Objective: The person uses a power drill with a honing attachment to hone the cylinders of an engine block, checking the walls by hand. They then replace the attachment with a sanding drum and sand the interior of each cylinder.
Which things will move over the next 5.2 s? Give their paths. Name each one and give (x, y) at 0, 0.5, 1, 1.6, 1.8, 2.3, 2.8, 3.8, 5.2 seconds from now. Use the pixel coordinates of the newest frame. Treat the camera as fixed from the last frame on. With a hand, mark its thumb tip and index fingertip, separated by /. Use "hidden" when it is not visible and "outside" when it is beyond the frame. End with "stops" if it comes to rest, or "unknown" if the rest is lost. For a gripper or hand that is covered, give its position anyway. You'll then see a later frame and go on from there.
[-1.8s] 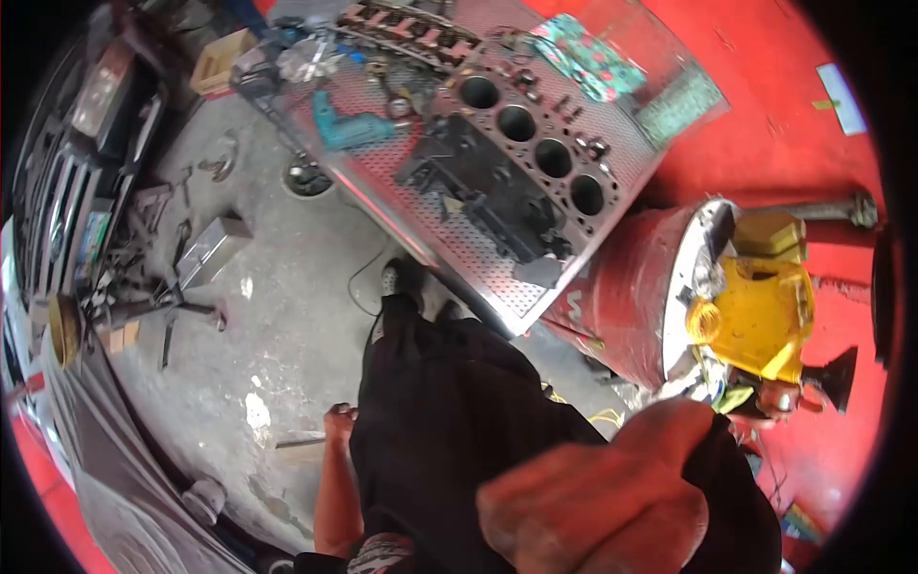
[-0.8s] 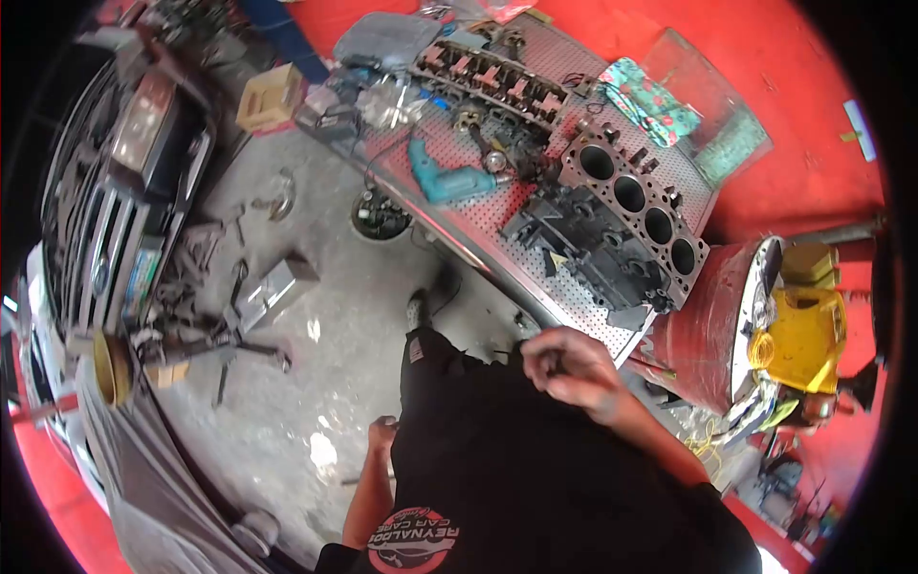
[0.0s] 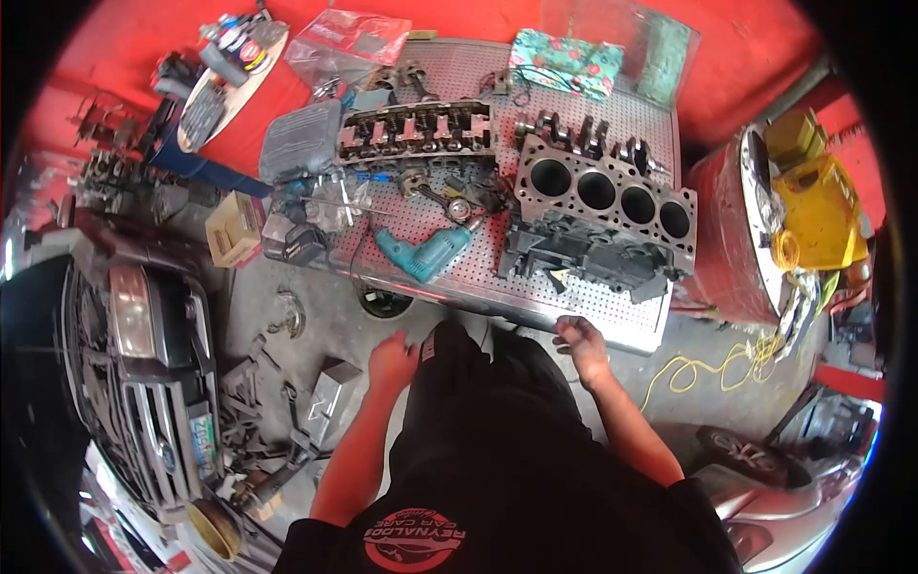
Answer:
teal power drill: (430, 253) (438, 241) (455, 253) (444, 284) (453, 306) (459, 318) (496, 362) (545, 327) (593, 347)
curled gray and yellow sandpaper strip: hidden hidden hidden hidden hidden (438, 189) hidden hidden (572, 299)
worn gray sandpaper scrap: (495, 201) (499, 181) (479, 163) (449, 150) hidden hidden hidden hidden hidden
left hand: (416, 346)/(404, 332) (465, 252)/(452, 219) (467, 250)/(451, 219) (455, 141)/(462, 145) (445, 155)/(446, 165) (441, 196)/(432, 200) (458, 187)/(456, 185) (543, 299)/(550, 286) (555, 304)/(569, 297)
right hand: (560, 324)/(557, 324) (523, 340)/(528, 339) (427, 270)/(454, 260) (413, 302)/(464, 278) (422, 320)/(474, 300) (427, 333)/(480, 312) (459, 378)/(520, 369) (515, 376)/(551, 317) (563, 386)/(586, 337)

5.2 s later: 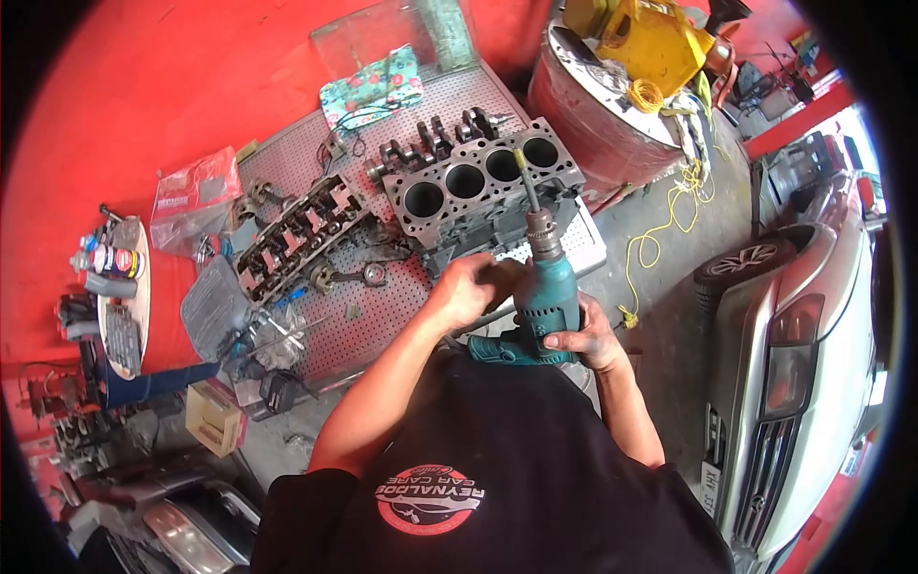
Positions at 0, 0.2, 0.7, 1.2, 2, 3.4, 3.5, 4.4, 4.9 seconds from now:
teal power drill: (546, 301) (550, 308) (545, 331) (563, 315) (561, 308) (623, 315) (626, 317) (606, 338) (595, 347)
curled gray and yellow sandpaper strip: (505, 278) (469, 242) (431, 215) (482, 263) (510, 286) (576, 291) (577, 293) (558, 265) (560, 273)
left hand: (496, 292)/(502, 278) (473, 232)/(477, 230) (442, 198)/(441, 185) (499, 258)/(482, 246) (519, 269)/(514, 261) (563, 316)/(565, 284) (566, 319)/(563, 299) (559, 252)/(560, 230) (556, 284)/(552, 216)
right hand: (546, 346)/(536, 297) (538, 353)/(542, 295) (539, 371)/(544, 308) (560, 362)/(555, 288) (565, 352)/(543, 288) (623, 352)/(606, 292) (625, 355)/(609, 294) (594, 366)/(631, 312) (587, 377)/(614, 322)

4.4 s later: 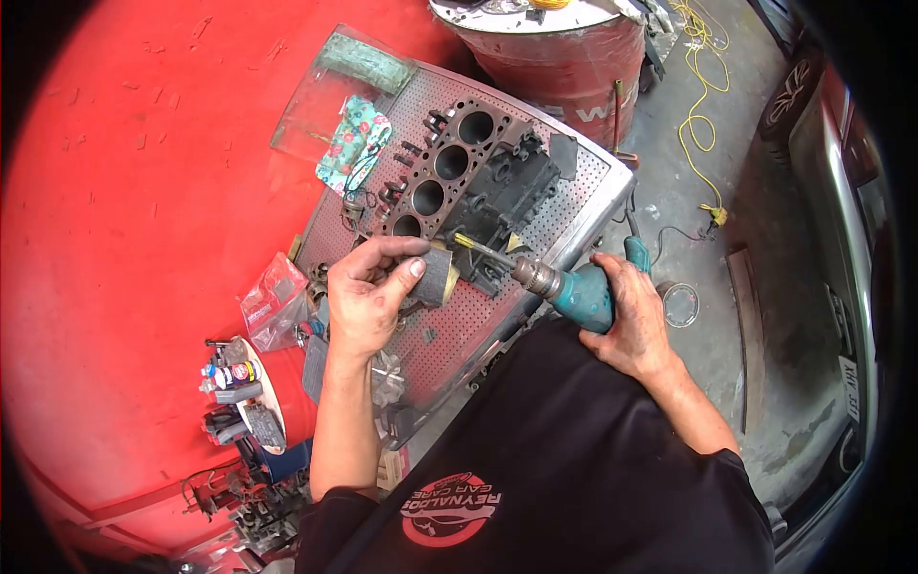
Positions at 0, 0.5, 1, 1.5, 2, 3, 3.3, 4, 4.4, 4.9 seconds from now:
teal power drill: (585, 296) (581, 309) (568, 308) (567, 301) (566, 299) (570, 298) (576, 295) (566, 275) (488, 342) (475, 370)
curled gray and yellow sandpaper strip: (432, 276) (449, 276) (424, 289) (423, 294) (422, 294) (448, 297) (463, 295) (469, 198) (407, 215) (414, 227)
left hand: (422, 266)/(420, 243) (441, 291)/(417, 230) (423, 268)/(409, 246) (424, 275)/(411, 252) (425, 271)/(416, 249) (455, 275)/(447, 260) (464, 276)/(454, 264) (475, 354)/(432, 337) (518, 388)/(478, 346) (503, 406)/(464, 371)
right hand: (590, 329)/(599, 256) (587, 343)/(592, 272) (579, 341)/(578, 271) (580, 335)/(579, 260) (584, 331)/(581, 256) (587, 332)/(582, 255) (592, 328)/(584, 254) (559, 319)/(563, 254) (455, 356)/(472, 320) (435, 378)/(450, 359)

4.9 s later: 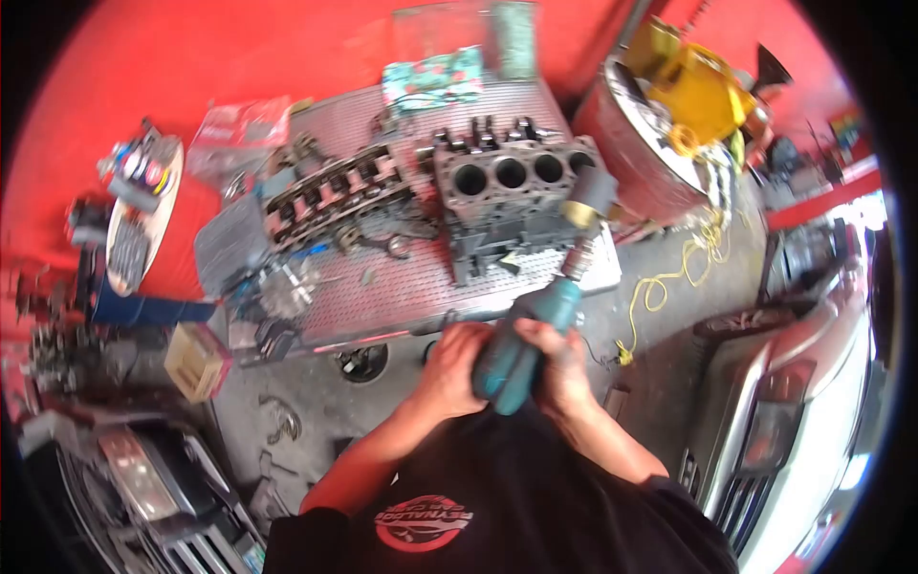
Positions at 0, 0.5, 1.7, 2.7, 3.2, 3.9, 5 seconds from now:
teal power drill: (528, 337) (496, 291) (288, 104) (263, 195) (289, 188) (465, 122) (515, 109)
curled gray and yellow sandpaper strip: (590, 197) (534, 118) outside (358, 42) (379, 59) (547, 139) (564, 154)
left hand: (496, 387)/(494, 333) (480, 379)/(458, 337) (292, 197)/(326, 140) (283, 295)/(307, 223) (306, 275)/(330, 229) (450, 154)/(454, 147) (508, 118)/(501, 125)
right hand: (526, 321)/(523, 313) (529, 294)/(517, 274) (544, 377)/(553, 392) (544, 179)/(533, 178) (538, 188)/(531, 186) (472, 134)/(478, 95) (495, 132)/(545, 96)

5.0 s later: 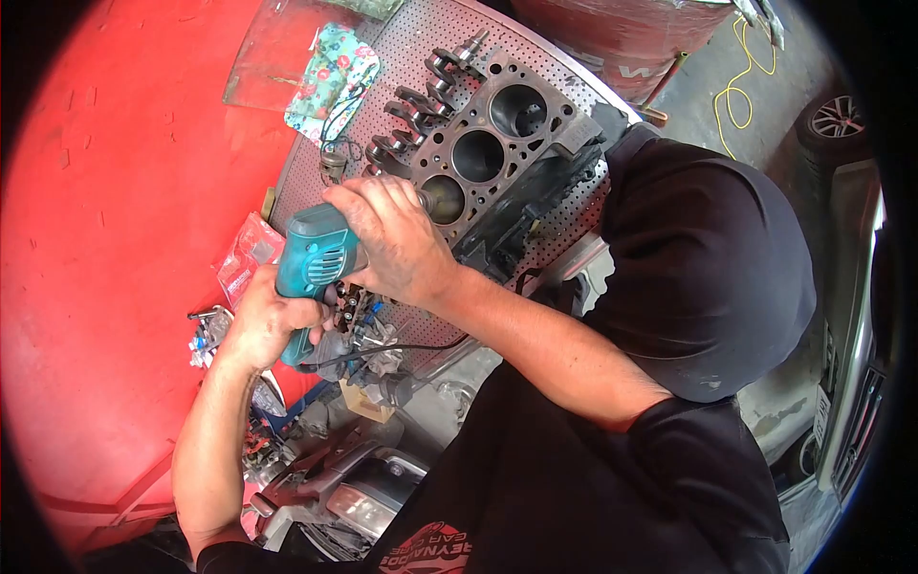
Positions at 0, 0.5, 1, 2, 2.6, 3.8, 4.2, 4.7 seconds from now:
teal power drill: (323, 255) (321, 245) (331, 231) (327, 236) (323, 239) (325, 245) (341, 240) (316, 245)
left hand: (318, 315)/(330, 298) (316, 305)/(330, 286) (325, 290)/(337, 273) (324, 293)/(336, 278) (317, 300)/(330, 284) (320, 312)/(334, 292) (338, 299)/(348, 288) (314, 303)/(327, 286)
right hand: (343, 278)/(329, 193) (347, 258)/(333, 182) (354, 248)/(346, 170) (353, 256)/(342, 176) (348, 262)/(336, 177) (348, 262)/(338, 184) (366, 256)/(354, 182) (347, 256)/(329, 177)

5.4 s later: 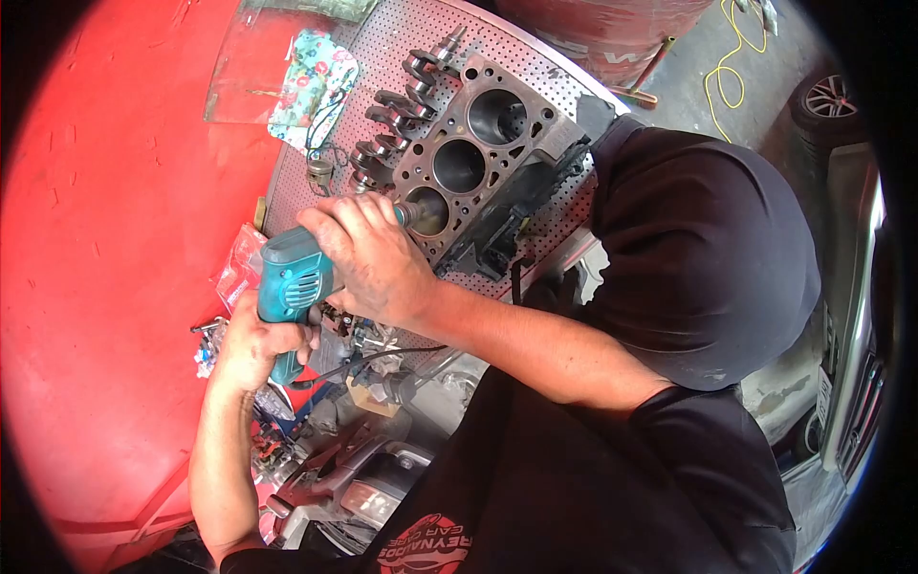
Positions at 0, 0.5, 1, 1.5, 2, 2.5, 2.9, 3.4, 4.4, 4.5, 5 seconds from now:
teal power drill: (298, 280) (319, 269) (350, 252) (378, 238) (373, 241) (306, 287) (285, 301) (296, 292) (352, 253) (359, 247) (346, 258)
left hand: (299, 339)/(313, 318) (325, 328)/(337, 310) (351, 302)/(362, 291) (379, 286)/(386, 276) (379, 286)/(386, 278) (313, 344)/(322, 321) (295, 360)/(307, 336) (304, 351)/(317, 329) (358, 300)/(366, 289) (362, 296)/(370, 287) (349, 307)/(360, 291)
right hand: (332, 287)/(305, 215) (349, 279)/(328, 210) (373, 263)/(358, 199) (396, 249)/(389, 189) (392, 249)/(386, 188) (341, 287)/(312, 223) (328, 300)/(288, 232) (334, 301)/(298, 229) (374, 263)/(361, 202) (380, 259)/(369, 198) (370, 267)/(356, 205)

